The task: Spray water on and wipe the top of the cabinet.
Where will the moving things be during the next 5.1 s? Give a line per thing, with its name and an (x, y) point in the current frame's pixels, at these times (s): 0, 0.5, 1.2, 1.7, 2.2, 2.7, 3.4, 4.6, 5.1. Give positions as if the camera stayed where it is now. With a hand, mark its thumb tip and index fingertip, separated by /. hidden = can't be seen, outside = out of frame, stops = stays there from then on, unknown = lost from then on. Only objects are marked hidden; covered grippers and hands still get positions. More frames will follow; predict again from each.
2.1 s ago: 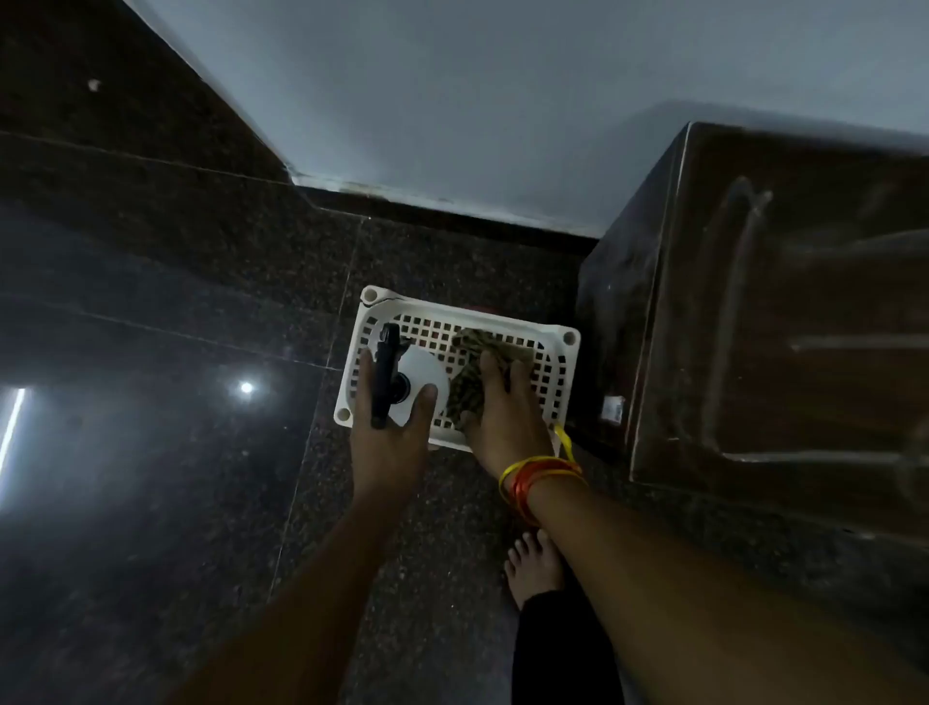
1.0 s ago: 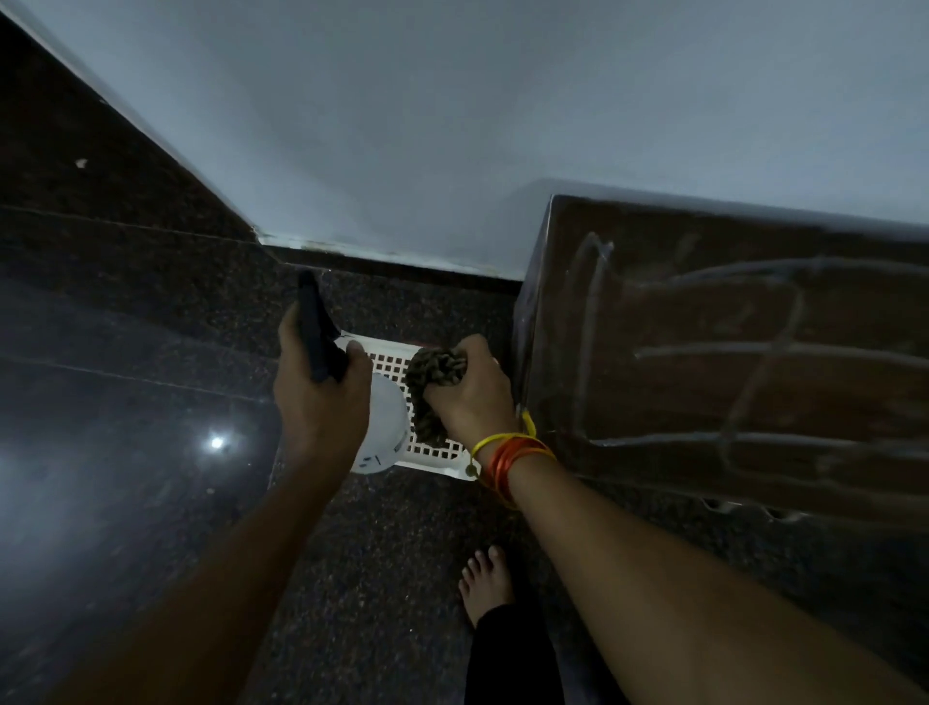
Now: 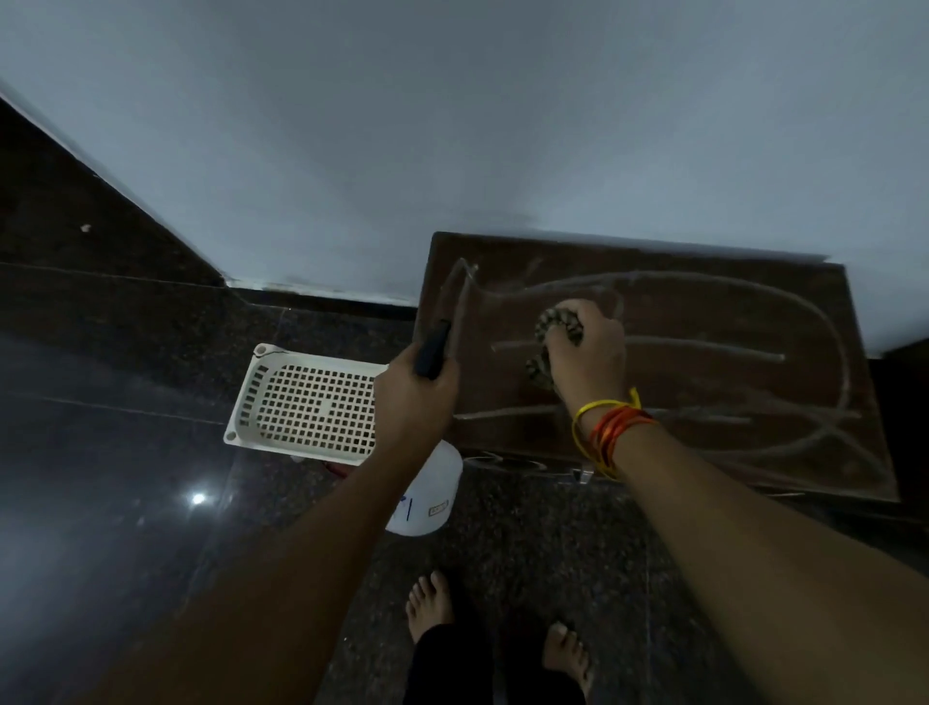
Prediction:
white spray bottle with black nozzle: (427, 481) (387, 532) (389, 567) (489, 489) (532, 499) (426, 564) (366, 598) (331, 467) (325, 455)
checkered cloth: (553, 340) (593, 363) (646, 375) (701, 372) (748, 370) (711, 378) (575, 374) (456, 379) (438, 389)
left hand: (452, 350)/(450, 369) (437, 405)/(429, 432) (516, 499)/(503, 510) (548, 349)/(535, 385) (609, 373)/(591, 402) (540, 492)/(535, 502) (409, 462)/(410, 482) (357, 366)/(362, 385) (351, 354)/(354, 372)
right hand: (551, 327)/(549, 312) (597, 343)/(600, 332) (654, 355)/(655, 345) (713, 354)/(719, 342) (759, 355)/(761, 341) (725, 361)/(731, 345) (581, 358)/(588, 341) (425, 410)/(440, 375) (406, 427)/(423, 390)

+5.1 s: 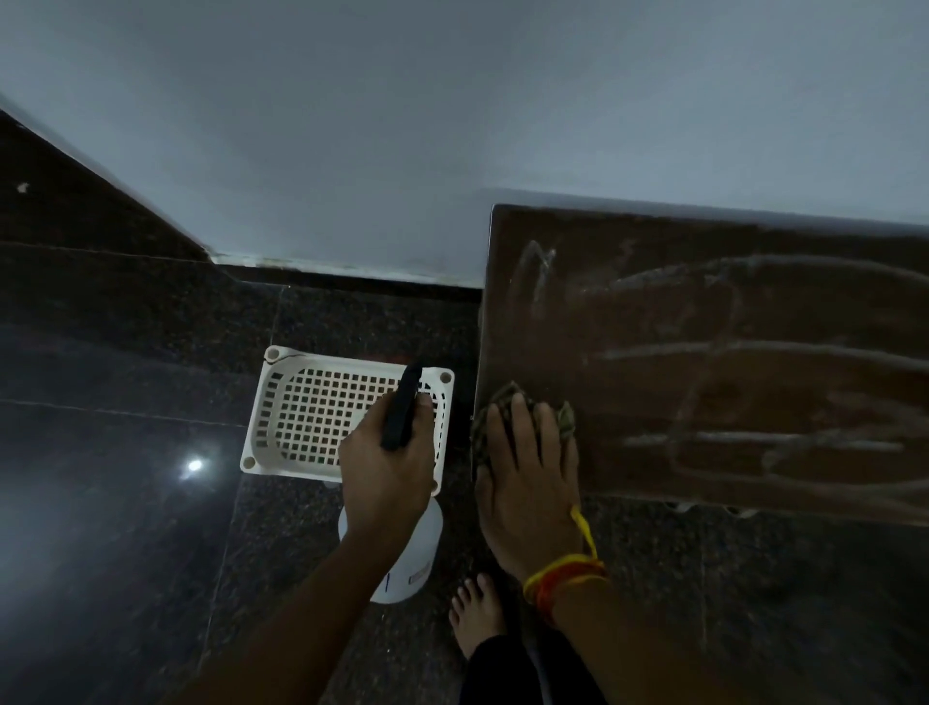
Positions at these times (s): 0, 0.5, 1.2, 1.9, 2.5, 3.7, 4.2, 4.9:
white spray bottle with black nozzle: (406, 541) (405, 520) (407, 459) (418, 401) (422, 396) (443, 460) (453, 515) (527, 550)
checkered cloth: (520, 419) (515, 407) (517, 343) (520, 283) (517, 248) (594, 268) (526, 406) (611, 382)
left hand: (425, 396)/(427, 416) (423, 377)/(426, 404) (420, 322)/(426, 351) (431, 265)/(437, 297) (436, 264)/(440, 293) (459, 315)/(465, 347) (462, 356)/(470, 387) (540, 379)/(545, 414)
right hand: (485, 472)/(497, 418) (477, 450)/(492, 401) (476, 381)/(495, 338) (477, 326)/(496, 285) (480, 277)/(499, 237) (559, 299)/(575, 258) (483, 446)/(499, 400) (576, 418)/(589, 372)

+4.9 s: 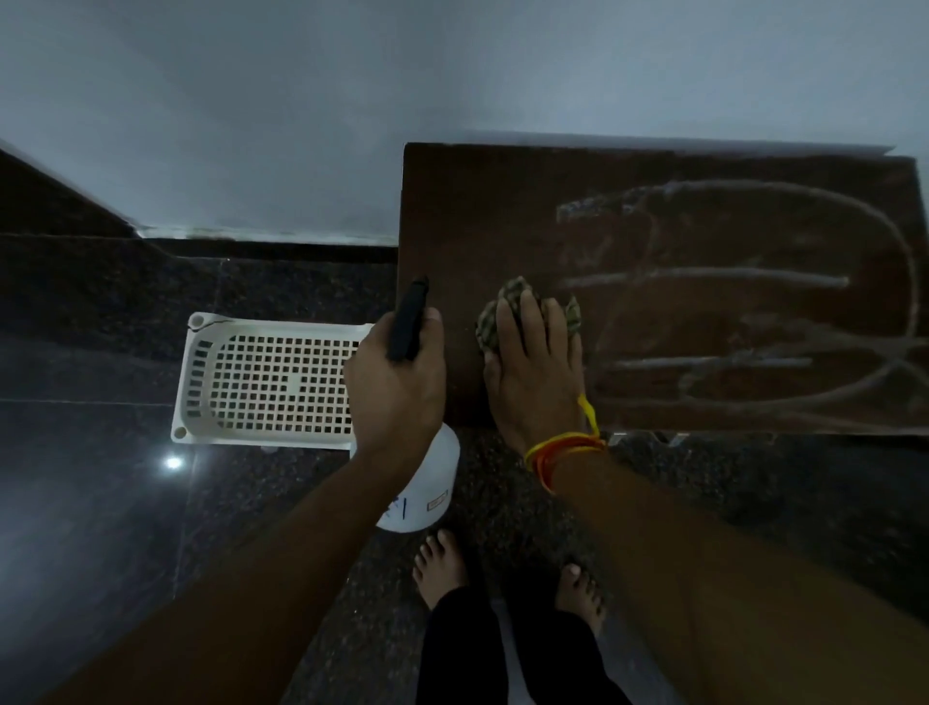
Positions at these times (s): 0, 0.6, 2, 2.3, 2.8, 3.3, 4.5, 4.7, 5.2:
white spray bottle with black nozzle: (422, 475) (444, 480) (514, 424) (520, 419) (526, 387) (524, 349) (535, 342) (546, 352) (572, 386)
checkered cloth: (527, 317) (566, 331) (588, 333) (592, 272) (595, 223) (590, 208) (620, 165) (624, 190) (637, 240)
left hand: (431, 305)/(437, 341) (453, 308)/(460, 343) (519, 245)/(525, 282) (528, 240)/(534, 276) (534, 213)/(542, 243) (530, 180)/(537, 210) (535, 174)/(543, 206) (545, 185)/(554, 214) (571, 202)/(581, 233)
right hand: (493, 355)/(508, 310) (531, 367)/(547, 324) (554, 367)/(567, 323) (556, 311)/(575, 267) (560, 258)/(574, 216) (555, 241)/(569, 197) (584, 194)/(600, 151) (592, 222)/(604, 180) (604, 274)/(615, 231)

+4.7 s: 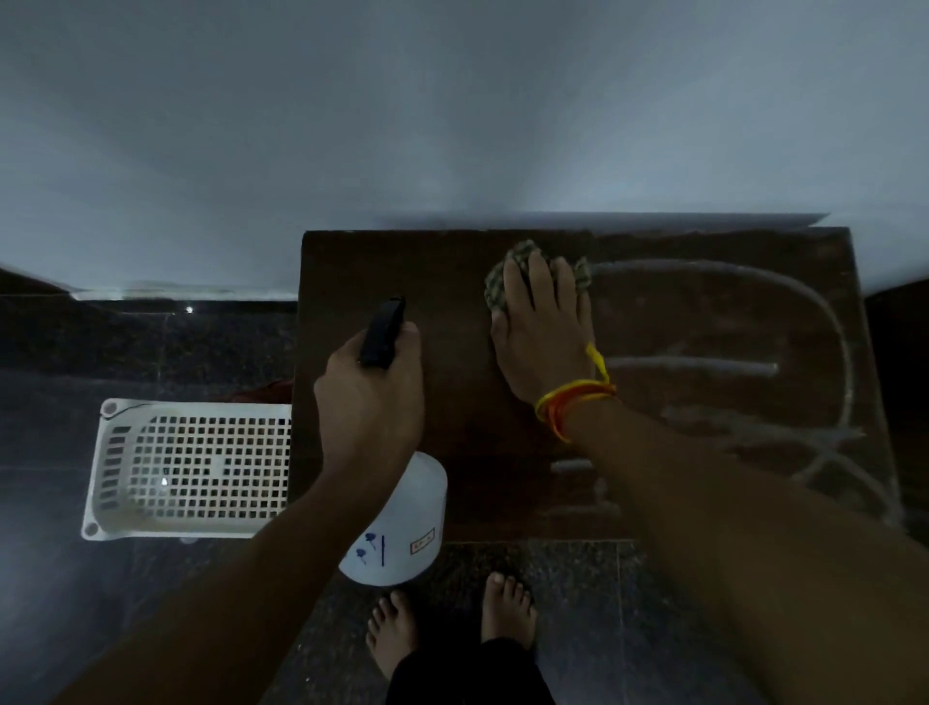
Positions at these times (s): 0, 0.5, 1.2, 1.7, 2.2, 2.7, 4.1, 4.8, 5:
white spray bottle with black nozzle: (404, 515) (424, 561) (442, 656) (452, 684) (499, 624) (537, 627) (571, 494) (576, 529) (583, 578)
checkered cloth: (534, 279) (547, 335) (550, 464) (585, 444) (594, 461) (603, 470) (598, 291) (603, 261) (611, 347)
left hand: (410, 317)/(418, 351) (429, 345)/(437, 384) (458, 422)/(469, 463) (477, 448)/(483, 490) (515, 406)/(523, 441) (541, 405)/(554, 441) (565, 303)/(578, 332) (574, 327)/(588, 356) (580, 365)/(596, 398)
right hand: (501, 314)/(516, 266) (512, 373)/(526, 322) (515, 508)/(528, 452) (542, 478)/(561, 426) (554, 499)/(571, 442) (566, 512)/(579, 455) (560, 325)/(580, 277) (565, 296)/(581, 246) (575, 384)/(589, 333)

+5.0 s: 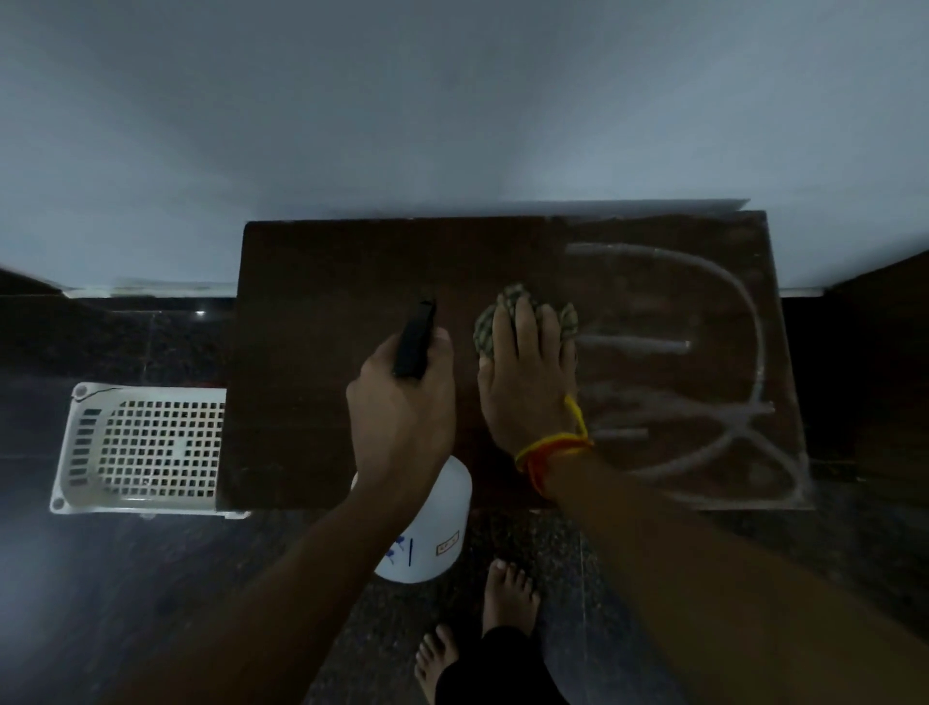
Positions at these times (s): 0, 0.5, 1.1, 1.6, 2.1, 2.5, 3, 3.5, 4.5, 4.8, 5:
white spray bottle with black nozzle: (434, 516) (400, 656) outside (568, 704) outside outside outside (769, 642) outside outside outside
checkered cloth: (524, 324) (523, 457) (525, 481) (734, 401) (852, 406) (874, 413) (871, 405) outside (790, 419) (758, 439) (681, 445)
left hand: (445, 325)/(456, 353) (418, 427)/(427, 465) (473, 499)/(475, 541) (617, 497)/(611, 547) (718, 568)/(696, 597) (649, 630)/(617, 636) (708, 534)/(699, 585) (875, 422)/(837, 473) (683, 614)/(671, 638) (611, 565)/(622, 594) (599, 562)/(584, 565)
right hand: (488, 359)/(507, 312) (485, 498)/(506, 444) (531, 537)/(518, 477) (729, 434)/(746, 372) (844, 431)/(873, 372) (863, 438)/(894, 378) (864, 431)/(890, 372) outside (788, 440)/(805, 389) (725, 466)/(739, 423) (638, 476)/(654, 430)

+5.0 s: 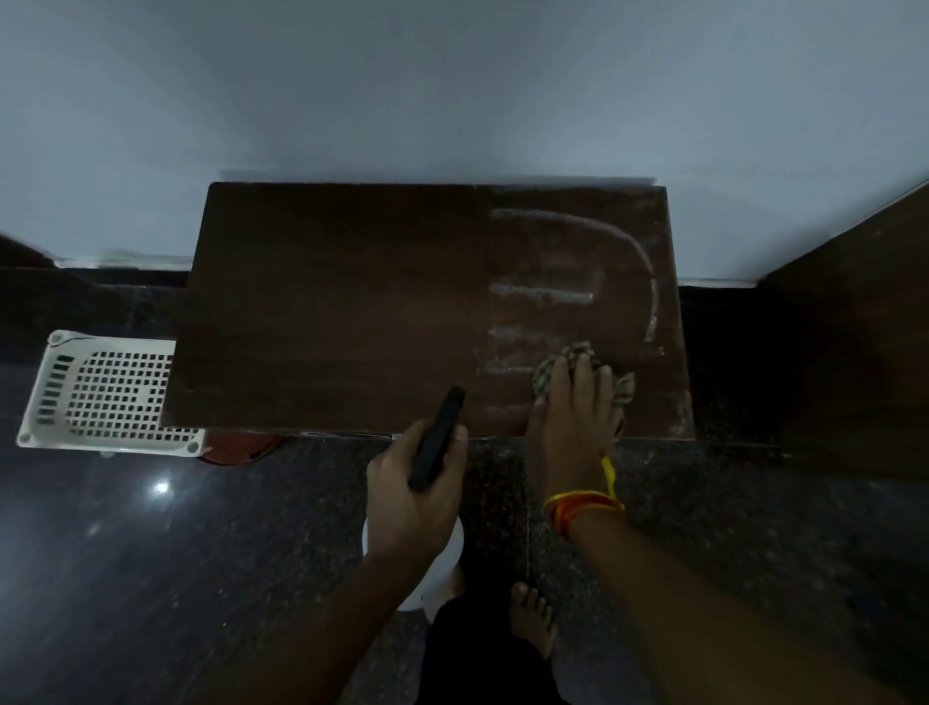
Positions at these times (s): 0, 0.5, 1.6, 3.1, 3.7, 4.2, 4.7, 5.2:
white spray bottle with black nozzle: (421, 554) (415, 519) (417, 448) (425, 349) (410, 331) (398, 340) (418, 370) (449, 382)
checkered cloth: (579, 379) (524, 382) (513, 360) (515, 219) (511, 201) (541, 195) (543, 248) (559, 223)
left hand: (464, 435)/(462, 450) (443, 395)/(446, 421) (439, 303)/(440, 331) (444, 220)/(448, 245) (431, 205)/(433, 225) (417, 209)/(420, 232) (436, 231)/(437, 262) (462, 242)/(466, 263)
right hand: (539, 405)/(559, 369) (489, 418)/(503, 372) (479, 392)/(495, 353) (483, 245)/(500, 209) (480, 223)/(497, 190) (514, 216)/(530, 181) (513, 273)/(530, 242) (531, 251)/(543, 211)

